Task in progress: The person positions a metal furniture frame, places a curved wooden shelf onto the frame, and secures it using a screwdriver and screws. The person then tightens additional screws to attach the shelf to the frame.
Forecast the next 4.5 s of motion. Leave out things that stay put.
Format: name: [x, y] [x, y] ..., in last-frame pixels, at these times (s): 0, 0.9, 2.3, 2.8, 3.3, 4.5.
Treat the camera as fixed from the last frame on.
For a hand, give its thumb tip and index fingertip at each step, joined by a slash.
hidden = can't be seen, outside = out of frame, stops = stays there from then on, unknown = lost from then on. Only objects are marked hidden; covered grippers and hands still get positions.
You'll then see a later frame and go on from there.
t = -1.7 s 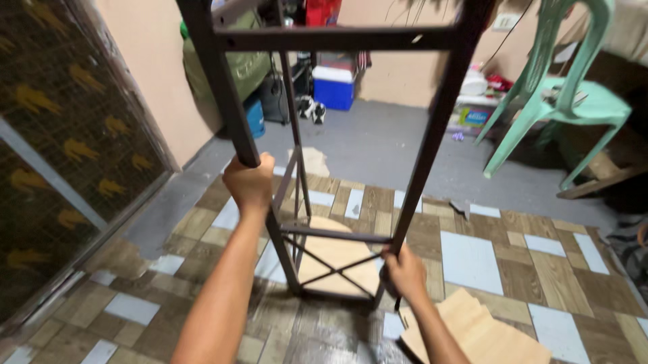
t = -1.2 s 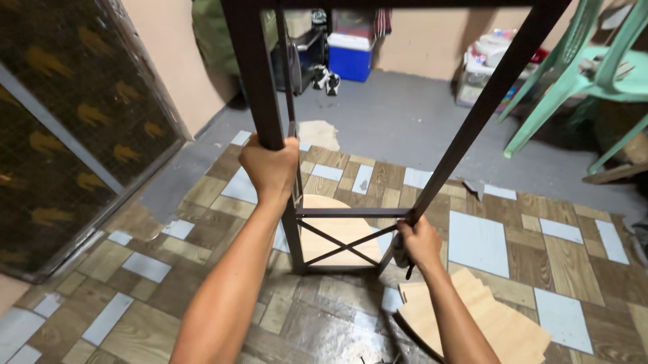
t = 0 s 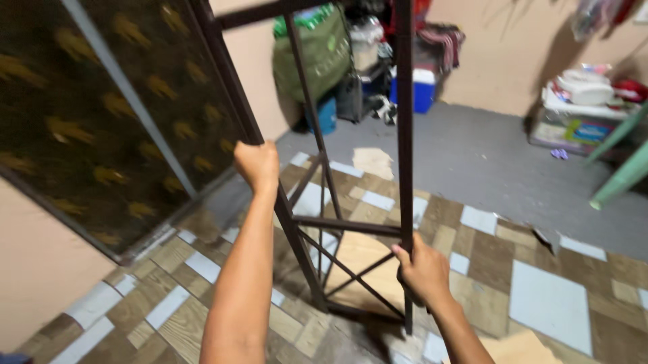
dark metal corner rack frame: [342, 207] [262, 167] hidden [270, 235] [271, 218] [281, 223]
purple and gray cloth: [407, 285] hidden [377, 263] [352, 267] [342, 261] [329, 287]
left hand: [265, 139]/[260, 143] [207, 143]/[209, 152] unknown
right hand: [395, 247]/[405, 242] [327, 222]/[342, 221] [364, 288]/[368, 277] [342, 304]/[339, 281] [329, 288]/[324, 275] [324, 291]/[317, 282]

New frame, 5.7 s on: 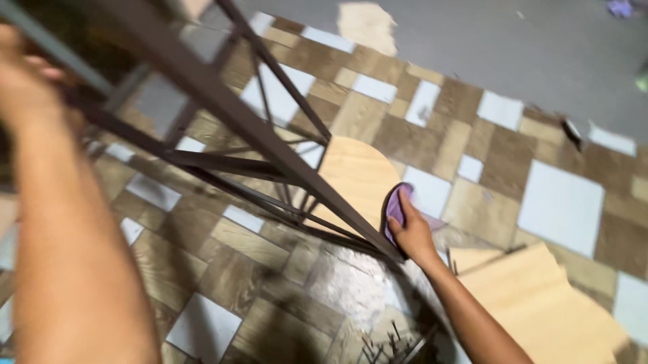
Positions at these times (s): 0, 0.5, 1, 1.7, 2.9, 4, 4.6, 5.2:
dark metal corner rack frame: [223, 157] [226, 158] [228, 159] [249, 154] [254, 151] [389, 175] [407, 157] [413, 165]
purple and gray cloth: [400, 210] [391, 275] [415, 207] hidden [387, 197] [496, 234] [494, 224] [517, 207]
right hand: [387, 218]/[395, 195] [403, 243]/[391, 246] [422, 193]/[404, 194] [374, 203]/[361, 201] [389, 194]/[393, 173] [519, 225]/[502, 213] [530, 176]/[528, 165] [554, 158]/[542, 151]

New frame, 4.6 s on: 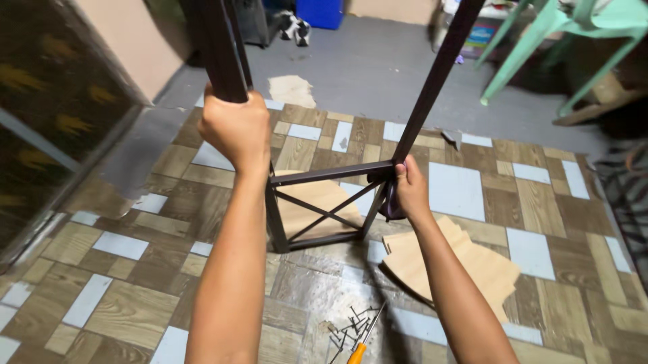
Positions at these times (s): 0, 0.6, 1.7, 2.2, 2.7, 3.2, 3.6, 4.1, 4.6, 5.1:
dark metal corner rack frame: [332, 173] [343, 180] [336, 181] stops
purple and gray cloth: [392, 202] [396, 190] [359, 229] [289, 323] [289, 315] stops
curved wooden shelf board: [456, 268] [456, 268] [456, 268] [456, 268] [456, 268] [460, 276] [466, 250] [528, 147] [456, 95] [379, 82]
left hand: [246, 90]/[235, 84] [310, 132]/[302, 135] [307, 202]/[278, 206] [296, 318]/[283, 294] [342, 308]/[326, 288] [371, 298]/[357, 282] [407, 272]/[396, 262] [395, 233]/[388, 222] [407, 164]/[396, 156] [367, 117]/[352, 127]
right hand: [400, 162]/[399, 157] [416, 152]/[410, 149] [381, 207]/[374, 208] [406, 284]/[403, 286] [426, 290]/[415, 293] [437, 292]/[432, 291] [493, 267]/[486, 272] [565, 179]/[557, 177] [513, 112]/[497, 104] [438, 83]/[417, 84]

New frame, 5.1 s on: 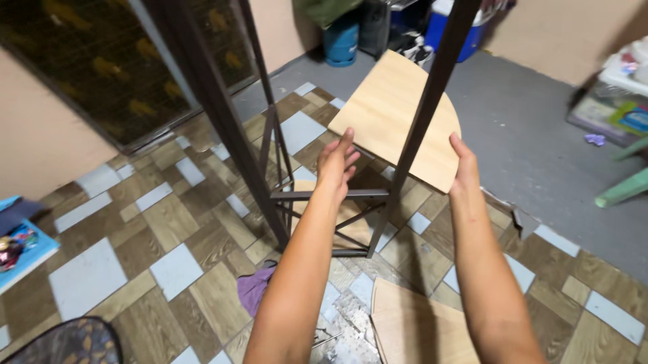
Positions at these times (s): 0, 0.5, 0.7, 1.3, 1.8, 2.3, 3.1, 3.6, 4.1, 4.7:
curved wooden shelf board: [400, 116] [355, 106] [351, 103] [338, 127] [319, 137] [321, 136] [309, 139] [307, 151] [303, 141] [305, 140]
left hand: [348, 136]/[343, 143] [325, 142]/[321, 139] [324, 143]/[319, 138] [258, 257]/[260, 254] [265, 147]/[229, 139] [252, 120]/[251, 131] [247, 205]/[240, 203] [294, 318]/[288, 316] [297, 330]/[298, 323] [294, 314]/[293, 314]
right hand: [453, 135]/[437, 130] [437, 138]/[409, 132] [413, 160]/[403, 148] [397, 155]/[390, 149] [380, 163]/[369, 148] [374, 169]/[369, 152] [370, 173]/[358, 155] stops

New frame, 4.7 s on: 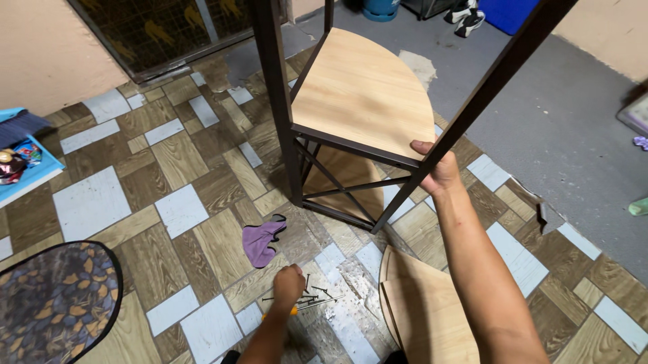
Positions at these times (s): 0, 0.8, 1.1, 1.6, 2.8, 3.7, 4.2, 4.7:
curved wooden shelf board: [362, 93] [370, 93] [374, 84] [373, 85] [371, 88] stops
left hand: [299, 270]/[298, 270] [405, 191]/[399, 189] [408, 193]/[402, 193] [407, 187]/[402, 187] [408, 169]/[402, 175] [411, 168]/[401, 176] stops
right hand: [416, 144]/[403, 120] [426, 143]/[411, 128] [430, 137]/[417, 123] [425, 137]/[412, 128] [423, 141]/[412, 130] stops

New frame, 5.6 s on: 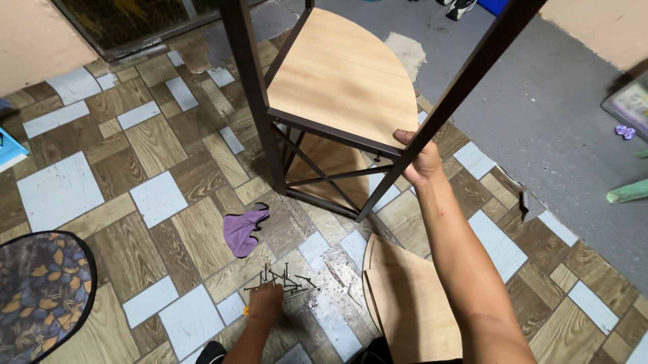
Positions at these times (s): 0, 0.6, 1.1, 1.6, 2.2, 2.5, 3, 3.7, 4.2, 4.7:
orange-handled screwdriver: [265, 304] [329, 260] [352, 255] [348, 252] [342, 243] stops
left hand: [277, 298]/[276, 292] [332, 260]/[342, 254] [348, 244]/[371, 246] [340, 244]/[364, 245] [332, 248]/[351, 253] [348, 256]/[344, 248] [330, 251]/[356, 255] [348, 254]/[346, 249] [346, 250]/[353, 247] [331, 248]/[356, 242]

